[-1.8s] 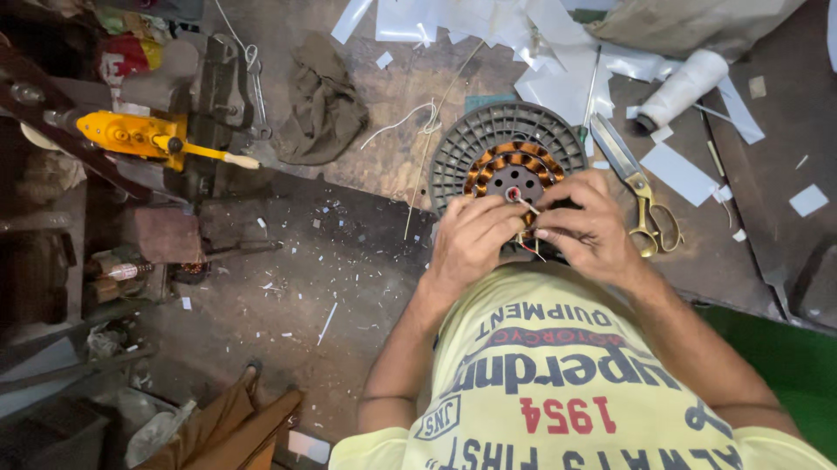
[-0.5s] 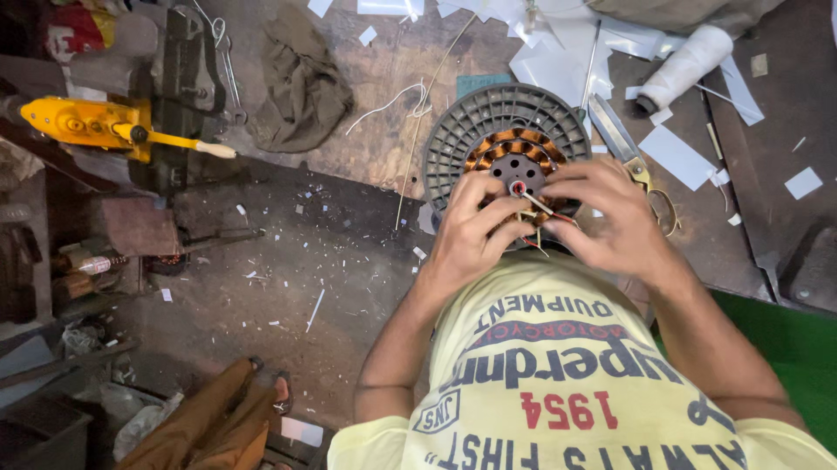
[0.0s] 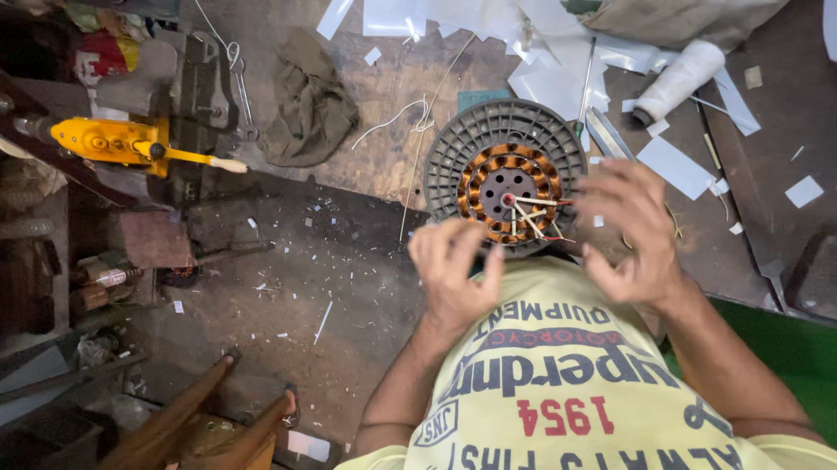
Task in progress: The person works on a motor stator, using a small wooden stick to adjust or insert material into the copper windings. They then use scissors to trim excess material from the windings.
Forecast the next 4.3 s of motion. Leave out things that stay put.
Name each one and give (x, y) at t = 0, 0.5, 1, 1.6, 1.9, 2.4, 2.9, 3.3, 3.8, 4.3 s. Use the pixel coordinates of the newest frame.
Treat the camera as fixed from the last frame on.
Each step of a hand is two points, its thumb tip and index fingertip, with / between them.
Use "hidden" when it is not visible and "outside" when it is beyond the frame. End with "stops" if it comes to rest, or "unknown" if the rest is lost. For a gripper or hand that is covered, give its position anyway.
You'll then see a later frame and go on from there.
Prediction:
bunch of lead wires with cream sleeves: (531, 213) (531, 201) (521, 205) (532, 201) (532, 199) (530, 202) (532, 203) (537, 205) (526, 197) (522, 198)
left hand: (499, 245)/(484, 222) (502, 236)/(502, 224) (493, 230)/(501, 218) (510, 220)/(507, 212) (505, 222)/(513, 213) (506, 227)/(511, 219) (522, 230)/(517, 220) (518, 228)/(512, 218) (522, 223)/(523, 209) (509, 216)/(507, 206)
right hand: (588, 253)/(577, 206) (563, 226)/(554, 215) (545, 236)/(524, 221) (529, 227)/(530, 217) (533, 229)/(531, 221) (533, 234)/(533, 226) (534, 232)/(538, 222) (562, 228)/(566, 206) (542, 220)/(543, 207) (531, 218)/(530, 205)

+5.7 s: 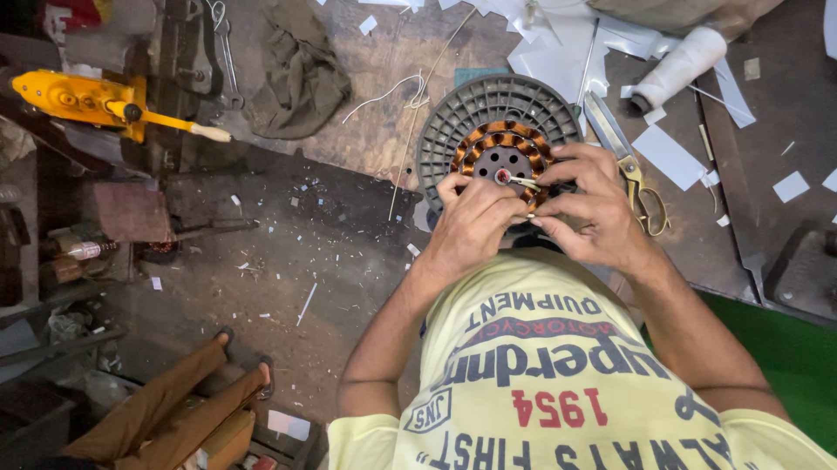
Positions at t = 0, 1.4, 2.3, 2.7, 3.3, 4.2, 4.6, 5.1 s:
bunch of lead wires with cream sleeves: (526, 187) (527, 191) (525, 209) (526, 209) (527, 217) stops
left hand: (518, 218)/(523, 210) (503, 210)/(490, 177) (514, 204)/(513, 194) (509, 207)/(517, 195) (508, 219)/(521, 206) (520, 219)/(526, 205) stops
right hand: (540, 221)/(545, 213) (558, 209)/(564, 196) (534, 213)/(538, 199) (542, 217)/(540, 205) (548, 227)/(552, 216) (547, 226)/(546, 212) (547, 222)/(547, 208) (544, 225)/(545, 203)

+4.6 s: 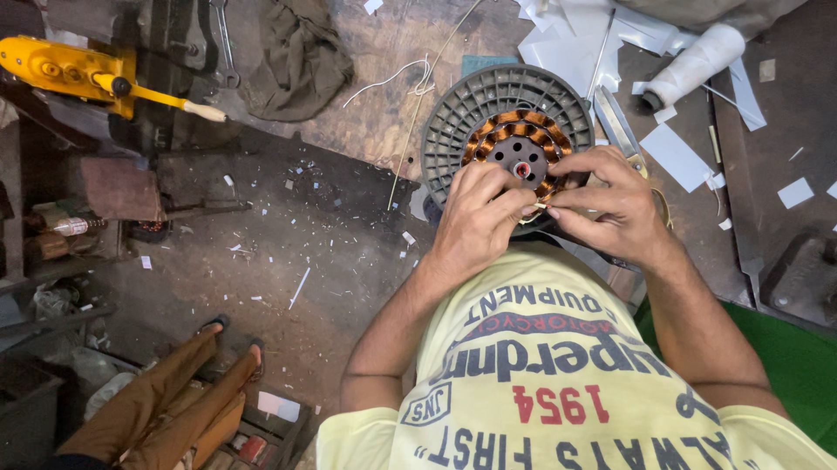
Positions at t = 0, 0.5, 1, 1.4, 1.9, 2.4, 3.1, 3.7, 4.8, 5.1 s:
motor stator with copper windings: (518, 162) (516, 160) (513, 160) (517, 162) (525, 162) (529, 167) (529, 164) (530, 169) (522, 162) (534, 154)
bunch of lead wires with cream sleeves: (538, 209) (538, 208) (540, 203) (526, 196) (548, 180) (546, 183) (543, 177) (540, 182) (532, 180) (542, 174)
left hand: (526, 209)/(530, 197) (531, 208)/(533, 196) (544, 217)/(535, 193) (524, 225)/(461, 143) (536, 194)/(520, 157) (526, 163)/(516, 161) (535, 153)/(520, 150) (531, 158)/(513, 165) (521, 155)/(516, 154) (538, 152)/(521, 148)
right hand: (553, 214)/(554, 200) (549, 218)/(552, 195) (555, 210)/(558, 191) (560, 189)/(545, 180) (554, 181)/(563, 180) (552, 184)/(563, 188) (550, 180)/(561, 185) (529, 184)/(551, 171) (527, 198)/(535, 188) (532, 192)/(541, 188)

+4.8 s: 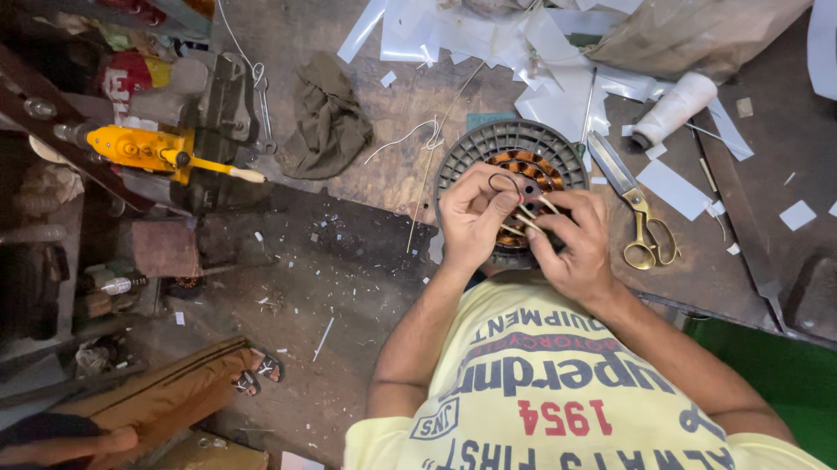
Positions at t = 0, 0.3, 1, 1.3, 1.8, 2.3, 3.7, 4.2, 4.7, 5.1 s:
motor stator with copper windings: (518, 198) (526, 191) (533, 186) (531, 185) (520, 201) (521, 198) (517, 196) (514, 193) (516, 197) (517, 201)
left hand: (515, 192)/(512, 192) (526, 186)/(513, 185) (513, 178)/(524, 184) (515, 183)/(526, 189) (529, 216)/(492, 213) (525, 193)/(515, 196) (528, 207)/(519, 201) (524, 201)/(513, 194) (523, 200)/(517, 190) (524, 208)/(511, 197)
right hand: (527, 230)/(532, 221) (531, 224)/(537, 220) (535, 222)/(542, 214) (534, 220)/(546, 211) (542, 228)/(543, 206) (535, 221)/(532, 197) (541, 214)/(537, 199) (530, 210)/(529, 202) (534, 216)/(525, 204) (533, 220)/(530, 205)

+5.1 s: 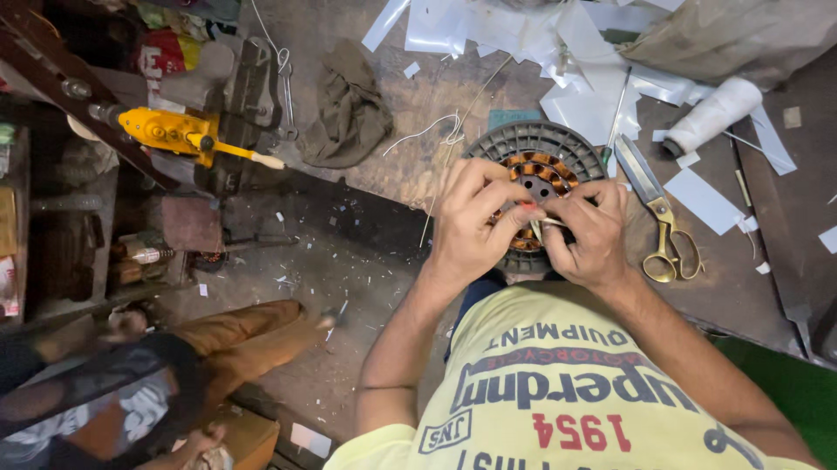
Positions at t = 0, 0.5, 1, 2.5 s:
motor stator with copper windings: (532, 201) (535, 206) (532, 210) (638, 191)
bunch of lead wires with cream sleeves: (539, 221) (540, 222) (536, 216) (677, 204)
left hand: (538, 210)/(525, 198) (538, 195)/(522, 199) (518, 206)/(523, 213) (712, 222)/(682, 230)
right hand: (548, 221)/(546, 206) (547, 226)/(538, 202) (547, 216)/(550, 210) (656, 227)/(679, 194)

